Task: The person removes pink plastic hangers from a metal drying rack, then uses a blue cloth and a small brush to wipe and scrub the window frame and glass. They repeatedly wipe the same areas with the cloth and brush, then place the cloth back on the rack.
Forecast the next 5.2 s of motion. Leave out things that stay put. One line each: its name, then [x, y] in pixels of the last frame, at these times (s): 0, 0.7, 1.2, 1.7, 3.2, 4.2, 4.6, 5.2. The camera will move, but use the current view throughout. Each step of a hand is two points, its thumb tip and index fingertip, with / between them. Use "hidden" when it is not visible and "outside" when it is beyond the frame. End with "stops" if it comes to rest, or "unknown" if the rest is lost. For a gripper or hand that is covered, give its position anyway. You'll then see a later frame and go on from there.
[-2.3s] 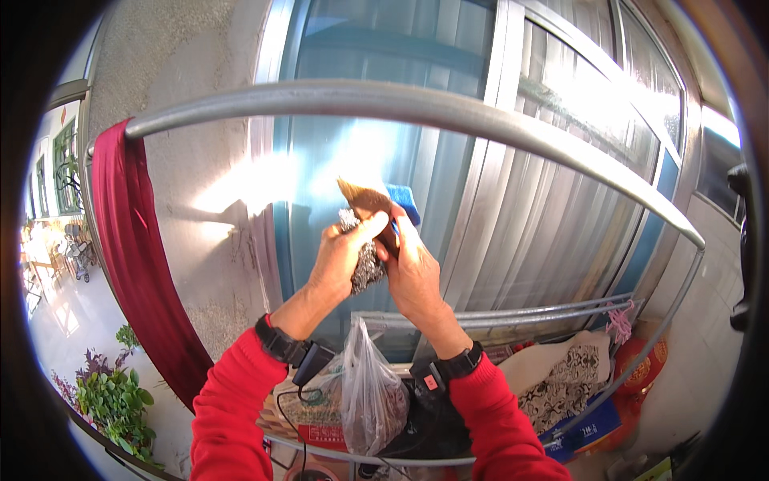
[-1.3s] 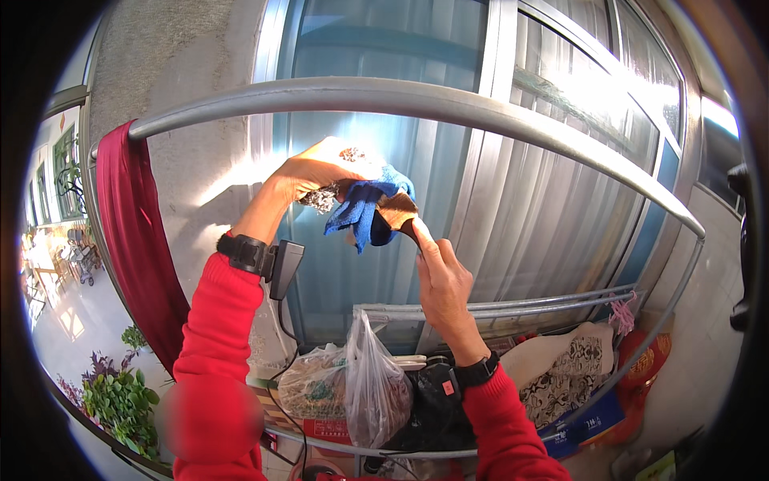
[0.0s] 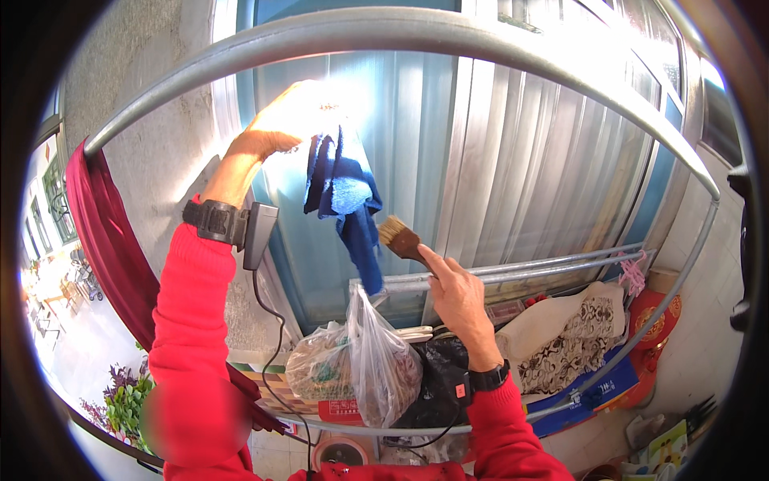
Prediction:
blue cloth: [344, 198] [384, 182] [406, 198] [433, 102] outside outside outside outside
small wooden-handled brush: [404, 242] [415, 262] [421, 241] [456, 117] outside outside outside hidden
steel wool scrubber: hidden [408, 251] [375, 173] [261, 111] [225, 132] stops
left hand: [334, 111]/[334, 111] [388, 241]/[395, 237] [388, 174]/[384, 145] [265, 113]/[262, 99] [232, 129]/[211, 107] [234, 132]/[213, 107] stops
right hand: [436, 276]/[427, 246] [406, 264]/[411, 227] [413, 240]/[419, 209] [452, 133]/[462, 103] outside outside outside outside

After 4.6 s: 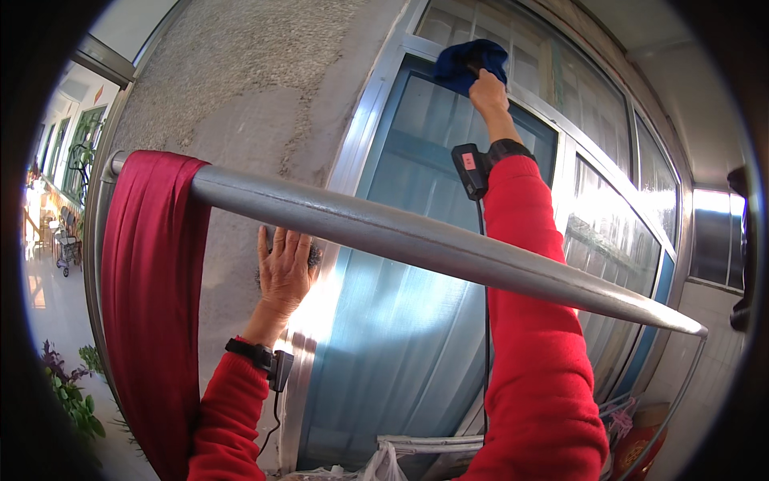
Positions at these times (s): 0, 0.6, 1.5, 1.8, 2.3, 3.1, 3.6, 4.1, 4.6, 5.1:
blue cloth: [466, 64] [520, 101] [548, 128] [491, 83] [426, 65] [551, 138] [557, 140] [568, 146] [558, 141] [558, 142]
left hand: [315, 256]/[307, 221] [309, 260]/[309, 222] [311, 257]/[307, 232] [313, 254]/[311, 228] [314, 255]/[307, 223] [317, 256]/[310, 245] [320, 267]/[314, 246] [309, 255]/[302, 227] [315, 259]/[309, 235] [313, 262]/[301, 220]
right hand: [477, 81]/[478, 77] [495, 110]/[497, 112] [550, 142]/[549, 144] [489, 96]/[487, 97] [457, 76]/[456, 68] [557, 155]/[560, 151] [562, 155]/[561, 151] [572, 155]/[574, 158] [557, 160]/[558, 156] [558, 162]/[560, 159]

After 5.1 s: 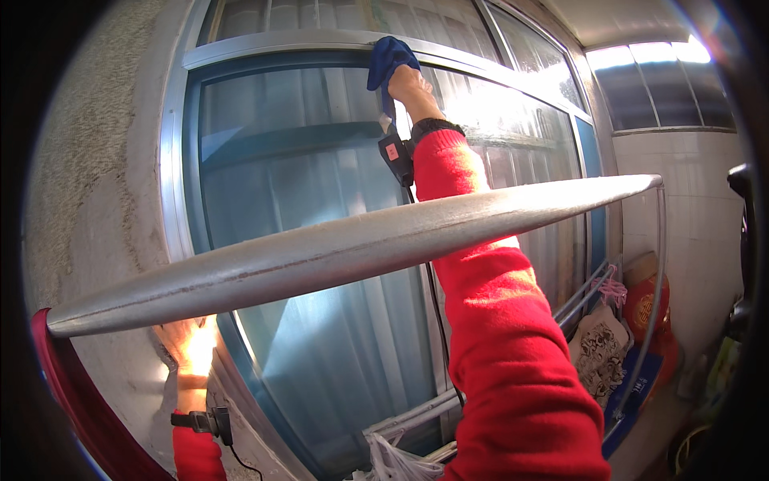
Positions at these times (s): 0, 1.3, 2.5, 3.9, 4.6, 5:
blue cloth: [388, 61] [400, 58] [413, 58] [375, 89] [358, 84] [368, 91]
right hand: [396, 80]/[400, 76] [422, 64]/[423, 60] [430, 64]/[436, 62] [413, 79]/[411, 75] [398, 69]/[399, 67] [390, 74]/[391, 70]

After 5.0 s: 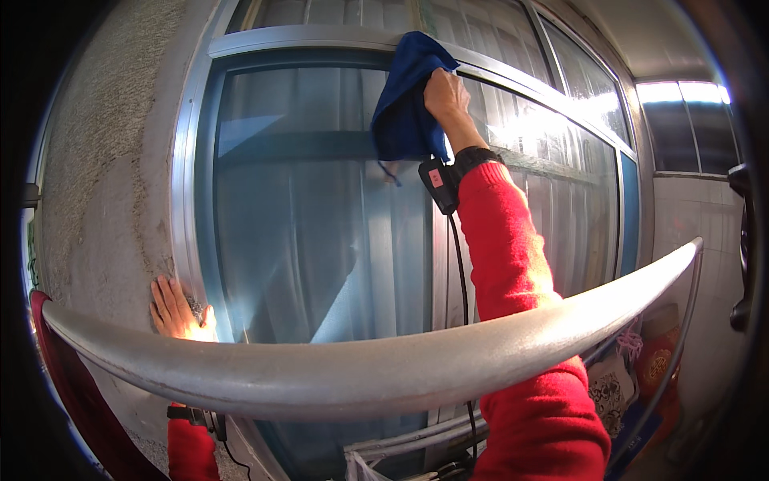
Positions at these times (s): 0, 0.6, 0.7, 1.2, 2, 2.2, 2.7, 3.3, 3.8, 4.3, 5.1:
blue cloth: [407, 100] [468, 83] [455, 86] [439, 120] [447, 465] [460, 479] outside outside outside outside outside
small wooden-handled brush: hidden hidden [470, 74] [451, 140] hidden hidden hidden hidden outside outside hidden
steel wool scrubber: [196, 308] [196, 306] hidden hidden hidden hidden hidden outside outside outside outside
left hand: [203, 308]/[170, 279] [204, 308]/[170, 280] [200, 305]/[171, 277] [205, 303]/[179, 287] [181, 307]/[169, 278] [170, 307]/[168, 280] outside/[402, 469] outside outside outside outside
right hand: [433, 84]/[435, 80] [465, 89]/[475, 81] [450, 89]/[467, 81] [437, 145]/[439, 145] [455, 469]/[458, 471] outside outside outside outside outside outside

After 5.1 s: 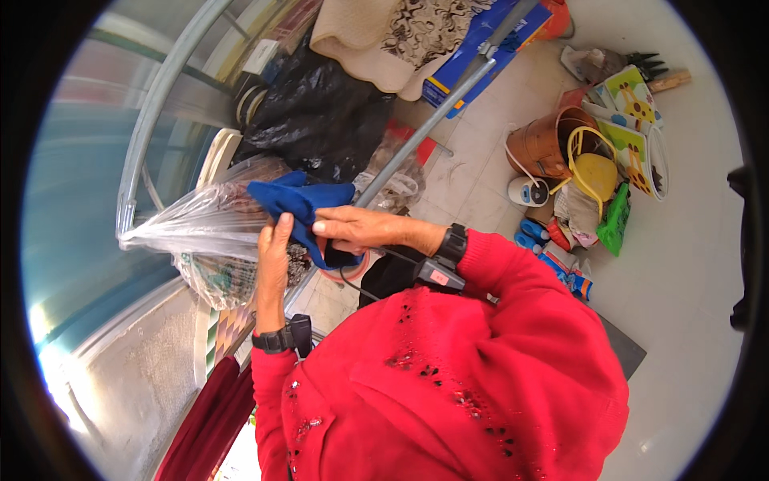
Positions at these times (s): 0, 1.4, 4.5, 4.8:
blue cloth: [303, 209] [377, 124] hidden [464, 126]
left hand: [285, 214]/[297, 212] [283, 262]/[282, 257] unknown
right hand: [316, 228]/[326, 243] [401, 137]/[399, 133] [404, 107]/[398, 101] [485, 124]/[481, 122]

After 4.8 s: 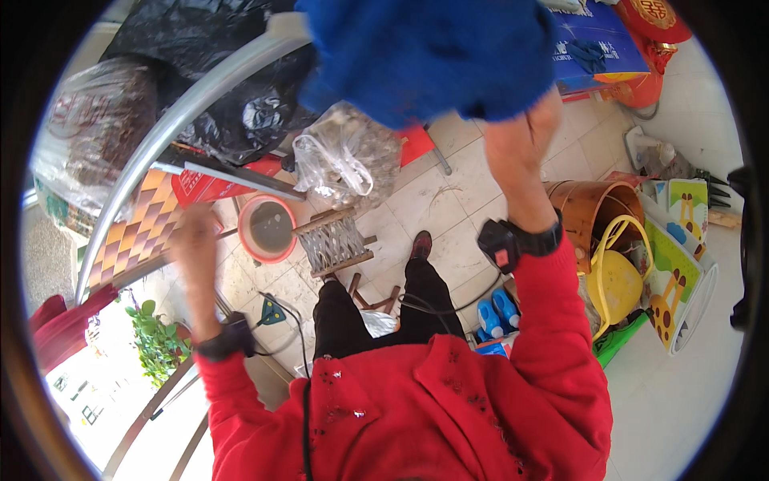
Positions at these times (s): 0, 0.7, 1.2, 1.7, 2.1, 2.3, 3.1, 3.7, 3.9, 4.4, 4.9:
blue cloth: [427, 54] [548, 205] [540, 210] [557, 226] [561, 228] [572, 212] [597, 152] hidden hidden hidden hidden
wooden folding stool with woven seat: [333, 243] [338, 245] [360, 261] [433, 196] [435, 186] stops
left hand: [200, 217]/[200, 207] [323, 234]/[320, 218] [353, 248]/[349, 242] [425, 176]/[418, 168] [402, 183]/[399, 172] [375, 203]/[373, 192] [590, 143]/[605, 53] unknown
right hand: [492, 73]/[482, 64] [549, 239]/[546, 236] [532, 240]/[529, 236] [550, 251]/[549, 246] [556, 248]/[554, 241] [567, 240]/[564, 231] [612, 206]/[614, 194] unknown

